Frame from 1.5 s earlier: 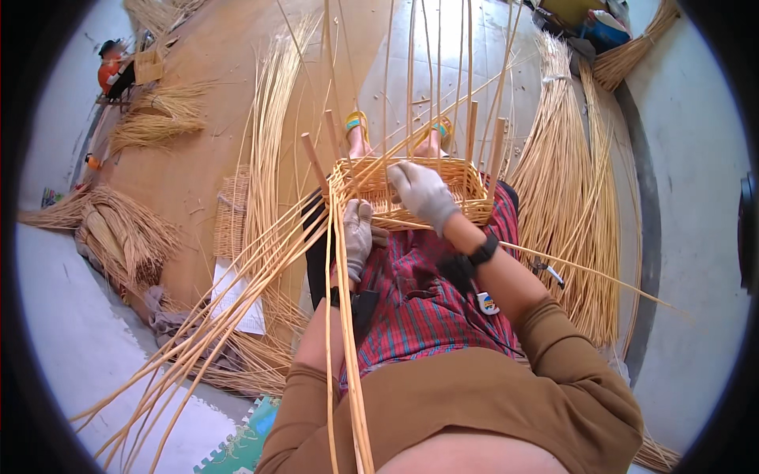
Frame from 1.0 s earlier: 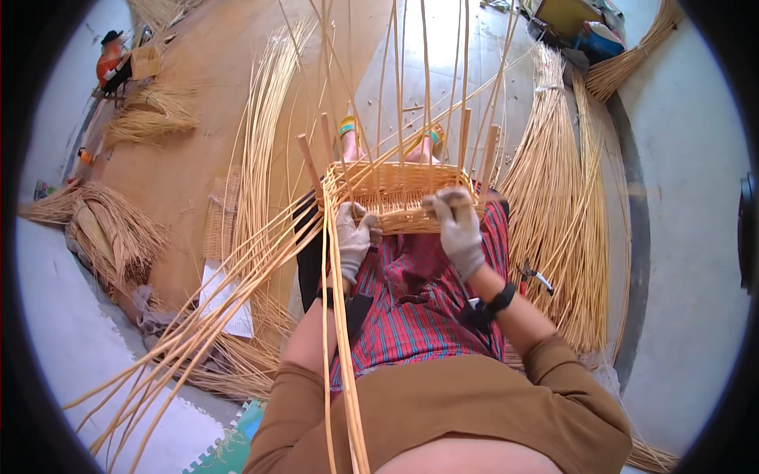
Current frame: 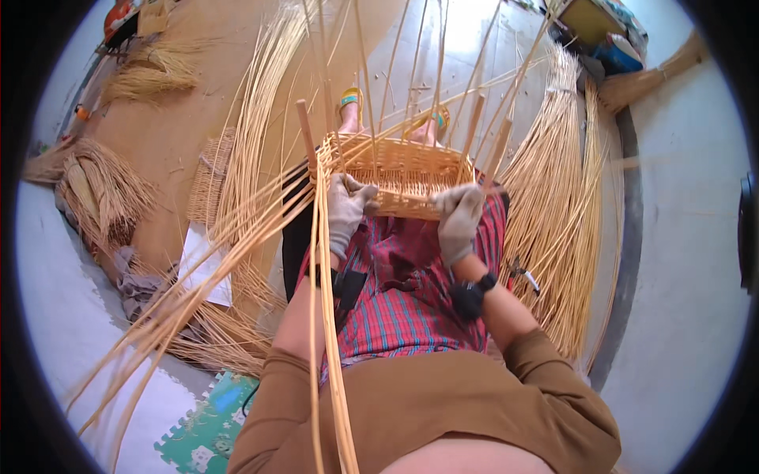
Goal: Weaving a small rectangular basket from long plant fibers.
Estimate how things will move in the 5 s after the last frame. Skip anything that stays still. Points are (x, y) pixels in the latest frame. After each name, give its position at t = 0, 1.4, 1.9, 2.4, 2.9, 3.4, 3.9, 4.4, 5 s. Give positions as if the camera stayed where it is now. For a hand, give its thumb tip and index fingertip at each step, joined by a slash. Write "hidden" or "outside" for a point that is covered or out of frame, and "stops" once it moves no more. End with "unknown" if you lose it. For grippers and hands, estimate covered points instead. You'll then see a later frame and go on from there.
long weaving strand: (557, 172) hidden (596, 186) (503, 203) (495, 164) (545, 173) (554, 171) (529, 163) hidden
left hand: (372, 182)/(356, 185) (408, 183)/(406, 195) (413, 184)/(394, 163) (451, 193)/(444, 200) (448, 182)/(438, 196) (417, 198)/(440, 154) (414, 206)/(432, 151) (437, 200)/(432, 159) (373, 200)/(376, 155)
right hand: (480, 189)/(458, 199) (420, 102)/(431, 63) (502, 195)/(495, 193) (523, 199)/(527, 194) (499, 169)/(503, 151) (453, 185)/(472, 169) (447, 187)/(476, 140) (430, 204)/(441, 163) (380, 203)/(391, 142)

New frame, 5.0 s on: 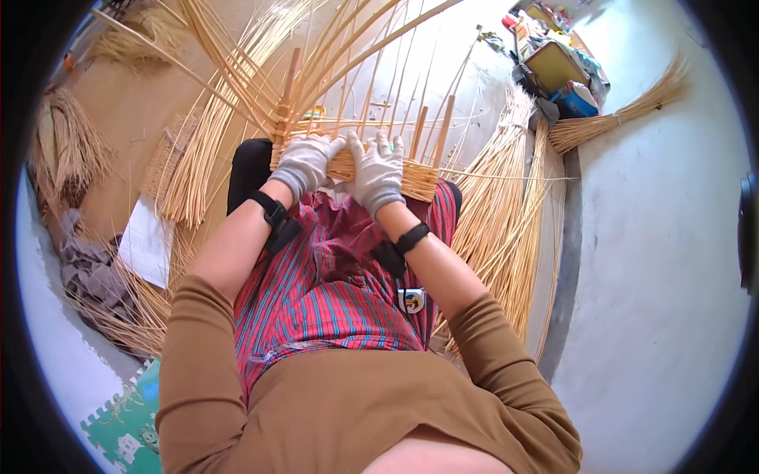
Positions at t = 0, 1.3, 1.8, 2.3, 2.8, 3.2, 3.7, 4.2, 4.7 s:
rectangular wicker basket: (353, 164) (358, 162) (352, 162) (354, 158) (354, 149) (332, 151) (333, 153) (358, 162) (349, 166)
long weaving strand: hidden hidden hidden hidden hidden (277, 23) (283, 21) (457, 138) (444, 151)
left hand: (328, 183)/(338, 141) (291, 170)/(284, 153) (284, 168)/(279, 156) (277, 165)/(278, 154) (274, 146)/(274, 139) (268, 135)/(283, 140) (255, 118)/(277, 129) (278, 108)/(297, 103) (278, 144)/(278, 133)
right hand: (335, 187)/(354, 132) (303, 174)/(309, 134) (297, 171)/(303, 135) (303, 169)/(326, 136) (307, 157)/(317, 128) (266, 69)/(282, 65) (268, 78)/(275, 71) (388, 137)/(389, 138) (378, 151)/(379, 150)

